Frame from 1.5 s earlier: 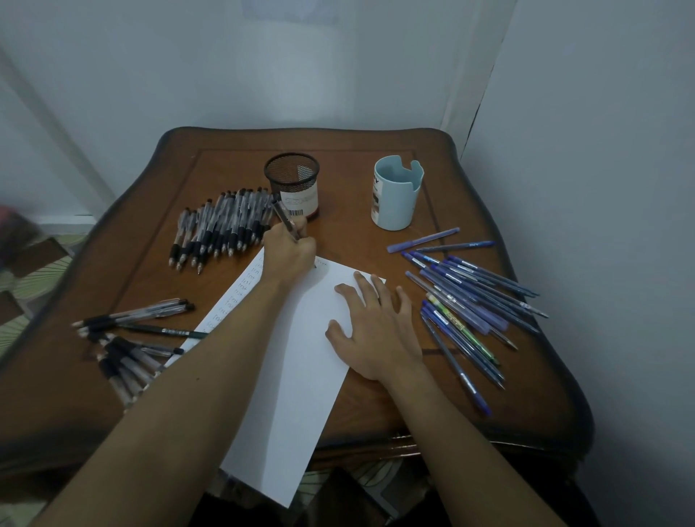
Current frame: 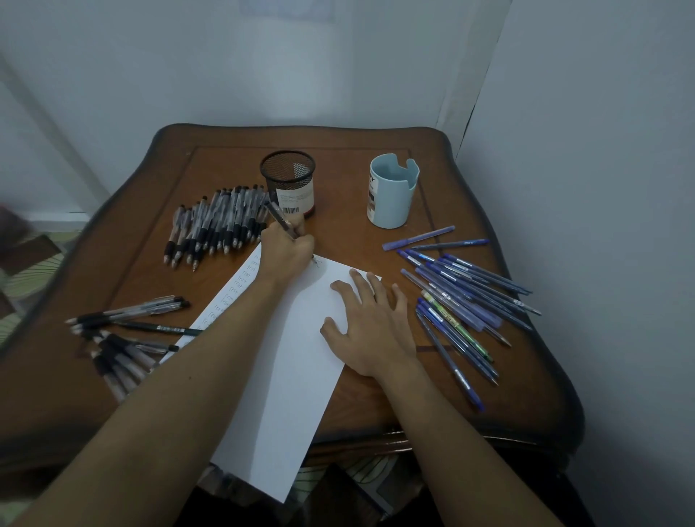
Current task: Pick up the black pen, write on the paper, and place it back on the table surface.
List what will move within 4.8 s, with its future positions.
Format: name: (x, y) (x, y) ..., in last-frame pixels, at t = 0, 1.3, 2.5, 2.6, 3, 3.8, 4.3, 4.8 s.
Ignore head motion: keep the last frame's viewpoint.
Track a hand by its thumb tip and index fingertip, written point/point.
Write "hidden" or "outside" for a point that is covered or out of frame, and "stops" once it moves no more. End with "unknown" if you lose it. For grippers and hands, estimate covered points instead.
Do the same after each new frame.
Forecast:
black grip pen with clear barrel: (286, 226) (203, 209) hidden hidden hidden hidden hidden hidden
black grip pen with clear barrel: (123, 310) (123, 310) (123, 310) (132, 310) (130, 314) (215, 284) (262, 243) (276, 231)
left hand: (299, 246)/(299, 246) (204, 214)/(206, 217) (169, 301)/(166, 285) (164, 306)/(173, 289) (177, 300)/(178, 287) (285, 252)/(275, 279) (286, 209)/(314, 228) (300, 248)/(294, 250)

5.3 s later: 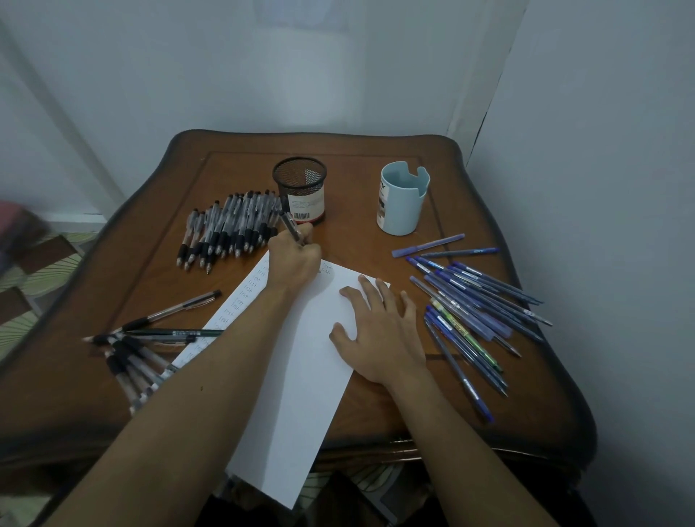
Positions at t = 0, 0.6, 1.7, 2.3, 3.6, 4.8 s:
black grip pen with clear barrel: (294, 233) (296, 232) (288, 235) (248, 232) hidden hidden
black grip pen with clear barrel: (163, 313) (163, 313) (163, 313) (163, 313) (163, 313) (259, 263)
left hand: (305, 256)/(306, 255) (307, 257)/(305, 257) (303, 252)/(304, 253) (272, 220)/(270, 247) (215, 284)/(208, 276) (283, 248)/(281, 260)

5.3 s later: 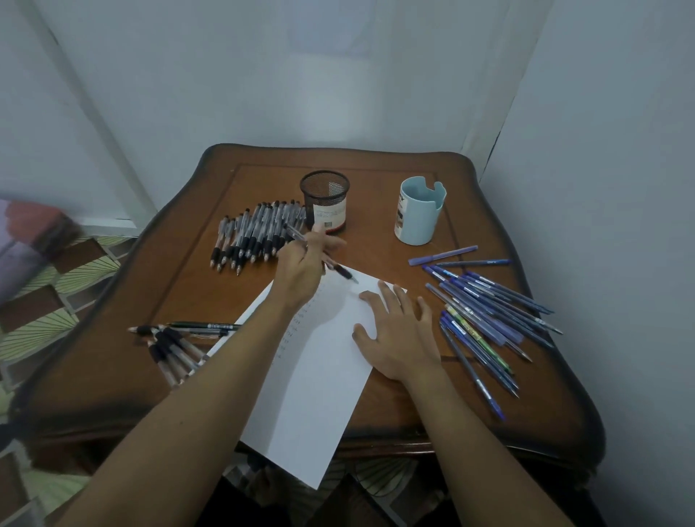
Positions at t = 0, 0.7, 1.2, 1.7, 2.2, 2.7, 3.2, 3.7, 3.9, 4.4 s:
black grip pen with clear barrel: (323, 255) (310, 245) (316, 244) (316, 244) (318, 244) (306, 244) (291, 255) (247, 232) (236, 223) (224, 227)
left hand: (320, 225)/(343, 247) (324, 261)/(320, 266) (326, 261)/(324, 262) (330, 262)/(327, 267) (331, 264)/(330, 268) (325, 258)/(324, 255) (289, 230)/(304, 244) (260, 231)/(257, 241) (233, 229)/(241, 240) (229, 244)/(225, 241)

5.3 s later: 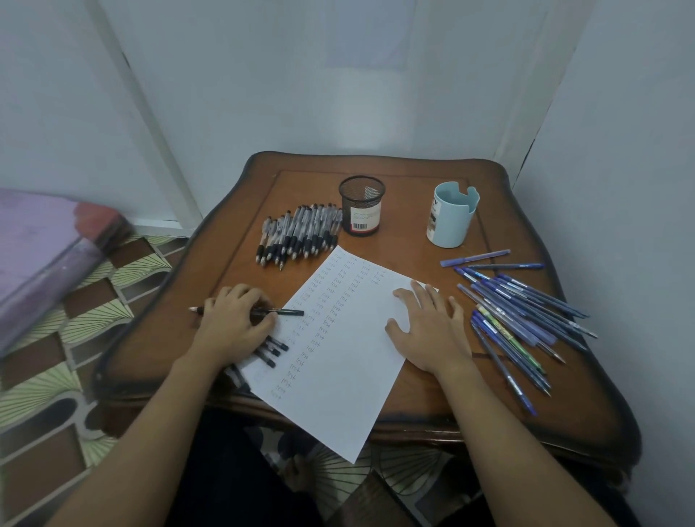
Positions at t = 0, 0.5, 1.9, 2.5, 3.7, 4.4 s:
slim solid black pen: (271, 312) (283, 289) (275, 281) stops
black grip pen with clear barrel: hidden hidden (333, 253) (355, 252) (354, 245) (357, 246)
left hand: (276, 313)/(271, 310) (280, 285)/(278, 286) (330, 255)/(354, 242) (379, 252)/(370, 254) (358, 267)/(358, 266) (363, 268)/(363, 267)

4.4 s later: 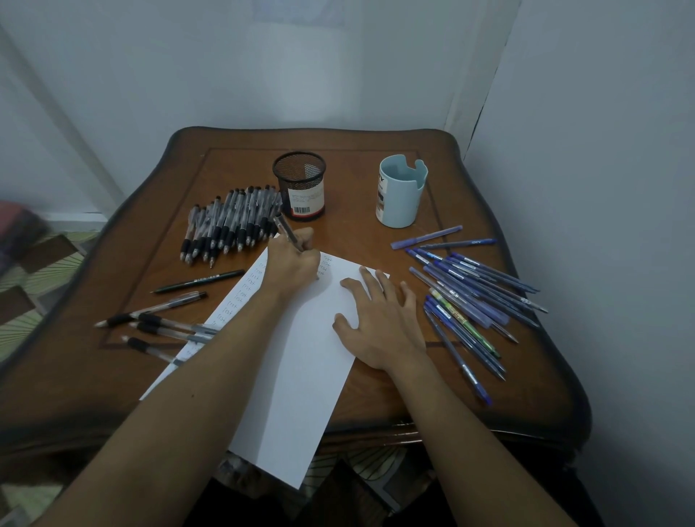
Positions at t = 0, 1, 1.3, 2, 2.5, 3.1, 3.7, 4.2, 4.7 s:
black grip pen with clear barrel: (291, 236) (281, 237) (229, 204) (173, 230) (165, 233) stops
black grip pen with clear barrel: (177, 325) (177, 325) (177, 325) (177, 325) (177, 325) (217, 291) (263, 263) (286, 245) (294, 244)
left hand: (305, 258)/(304, 259) (284, 206)/(284, 234) (236, 194)/(243, 217) (208, 228)/(202, 211) (229, 311)/(225, 317) (223, 292)/(232, 289) (286, 250)/(272, 285) (281, 252)/(310, 248) (325, 241)/(321, 244)

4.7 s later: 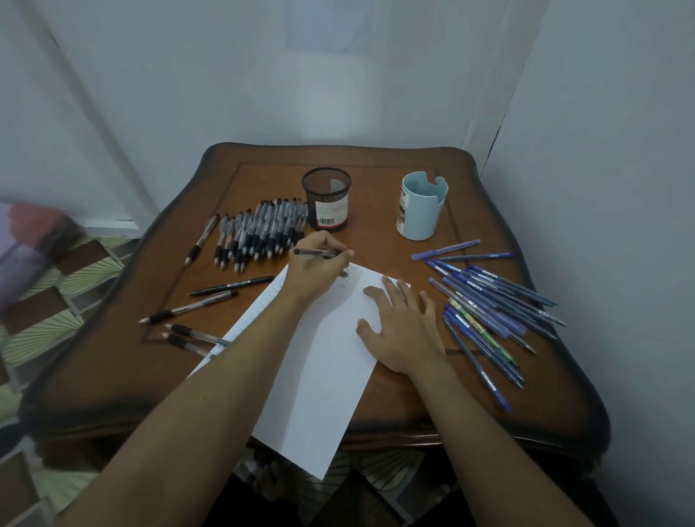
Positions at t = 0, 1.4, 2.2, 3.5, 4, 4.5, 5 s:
black grip pen with clear barrel: (319, 253) (318, 249) (316, 246) (220, 221) hidden hidden hidden
black grip pen with clear barrel: (189, 308) (189, 308) (189, 308) (189, 308) (189, 308) (183, 310) (241, 282)
left hand: (350, 251)/(346, 253) (325, 271)/(325, 271) (325, 273)/(323, 270) (225, 244)/(217, 231) (229, 252)/(226, 236) (214, 299)/(209, 294) (277, 266)/(272, 285)

